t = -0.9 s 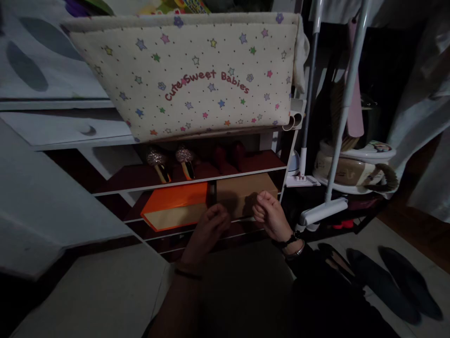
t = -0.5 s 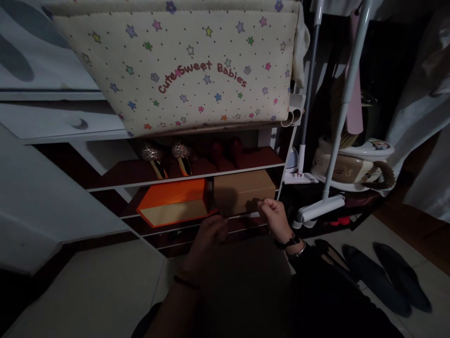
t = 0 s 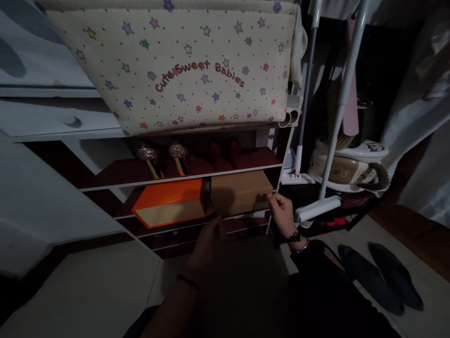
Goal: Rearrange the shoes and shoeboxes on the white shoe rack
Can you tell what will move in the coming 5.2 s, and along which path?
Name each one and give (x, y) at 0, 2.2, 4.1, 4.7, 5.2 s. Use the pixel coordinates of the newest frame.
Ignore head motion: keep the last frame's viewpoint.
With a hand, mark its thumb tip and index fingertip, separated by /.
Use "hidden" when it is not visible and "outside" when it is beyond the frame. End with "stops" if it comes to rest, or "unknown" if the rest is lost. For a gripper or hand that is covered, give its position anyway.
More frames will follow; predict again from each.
brown cardboard shoebox: (241, 192) (274, 234) (245, 193) stops
orange shoebox: (170, 204) (170, 204) (170, 204) (178, 204) (169, 220)
left hand: (224, 215)/(217, 224) (210, 216)/(215, 212) (153, 222)/(158, 219) (145, 225)/(155, 218) unknown

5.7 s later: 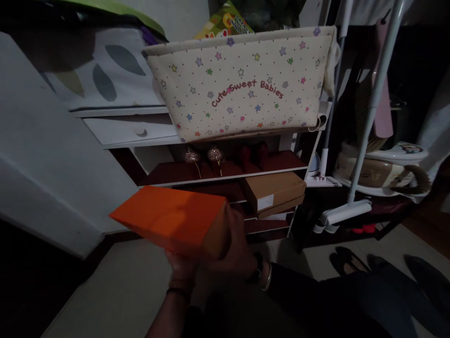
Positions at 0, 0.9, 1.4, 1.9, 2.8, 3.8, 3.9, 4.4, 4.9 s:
orange shoebox: (174, 221) (206, 205) (206, 202) (206, 199) (216, 196) stops
glittery high-heeled shoe: (192, 160) (192, 160) (192, 160) (192, 160) (169, 171) stops
glittery high-heeled shoe: (215, 159) (215, 159) (215, 159) (215, 159) (213, 169) stops
dark red shoe: (245, 157) (245, 157) (245, 157) (245, 157) (245, 157) (243, 152) (242, 152) (255, 160) (260, 158)
dark red shoe: (263, 154) (263, 154) (263, 154) (263, 154) (263, 154) (261, 150) (266, 151) (281, 157) (288, 158)
left hand: (166, 246)/(178, 235) (195, 213)/(194, 209) unknown
right hand: (202, 266)/(227, 204) (230, 199)/(234, 201) unknown

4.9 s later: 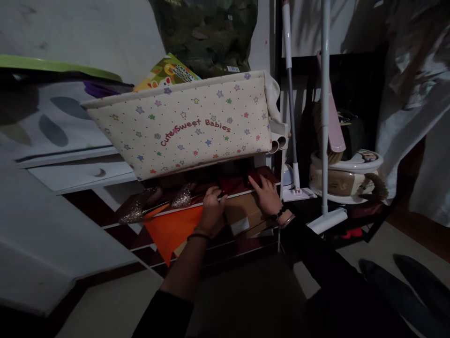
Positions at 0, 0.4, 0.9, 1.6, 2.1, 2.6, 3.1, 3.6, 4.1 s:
left hand: (226, 195)/(225, 193) (225, 199)/(224, 194) (226, 234)/(228, 230) (236, 234)/(227, 219) (250, 233)/(235, 216) (243, 248)/(238, 230) (227, 232)/(221, 248) (175, 244)/(202, 272) (177, 245)/(203, 274)
right hand: (261, 194)/(250, 177) (266, 202)/(257, 186) (264, 207)/(259, 201) (270, 206)/(274, 194) (276, 210)/(276, 193) (271, 212)/(271, 203) (235, 238)/(250, 246) (276, 211)/(265, 253) (274, 212)/(266, 252)

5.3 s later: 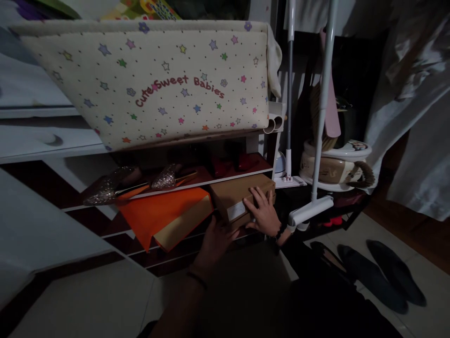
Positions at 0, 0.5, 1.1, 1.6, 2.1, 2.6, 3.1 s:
brown cardboard shoebox: (240, 199) (240, 199) (243, 203) (243, 203) (238, 219) (249, 230) (263, 224)
orange shoebox: (167, 216) (167, 216) (161, 221) (154, 224) stops
left hand: (217, 216)/(229, 216) (196, 224)/(206, 222) (174, 230)/(187, 225) (165, 235)/(176, 229) (195, 234)/(197, 230) (201, 223)/(210, 216) (194, 219)/(208, 208)
right hand: (246, 225)/(242, 200) (244, 225)/(233, 212) (251, 230)/(239, 218) (251, 229)/(239, 217) (263, 253)/(248, 243) (281, 270)/(283, 256) unknown

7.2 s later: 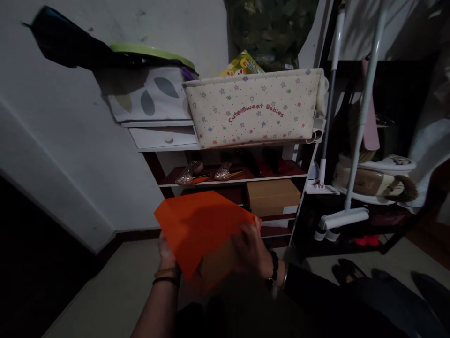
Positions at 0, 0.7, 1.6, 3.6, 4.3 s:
orange shoebox: (204, 235) (218, 228) (215, 233) (226, 196) (249, 179)
left hand: (169, 224)/(177, 216) (177, 228)/(182, 218) (187, 213)/(193, 211) (207, 203)/(201, 201) (223, 197)/(213, 190)
right hand: (230, 260)/(227, 232) (249, 248)/(256, 230) (249, 243)/(254, 240) (262, 214)/(259, 209) (313, 168)/(308, 170)

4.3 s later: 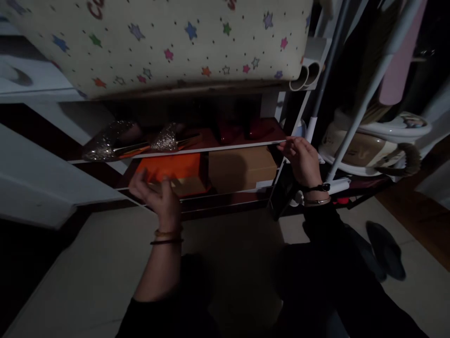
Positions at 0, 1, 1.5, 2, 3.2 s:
dark red shoe: (229, 131) (224, 130) (218, 120) (218, 118) (230, 119)
dark red shoe: (260, 128) (257, 122) (261, 120) (258, 116) (257, 121)
left hand: (165, 179)/(145, 170) (230, 138)/(223, 139) (223, 122)/(219, 118) (224, 121)/(220, 116) (236, 124)/(222, 106)
right hand: (295, 137)/(287, 140) (251, 127)/(249, 111) (260, 103)/(264, 102) (251, 111)/(255, 104) (279, 113)/(263, 115)

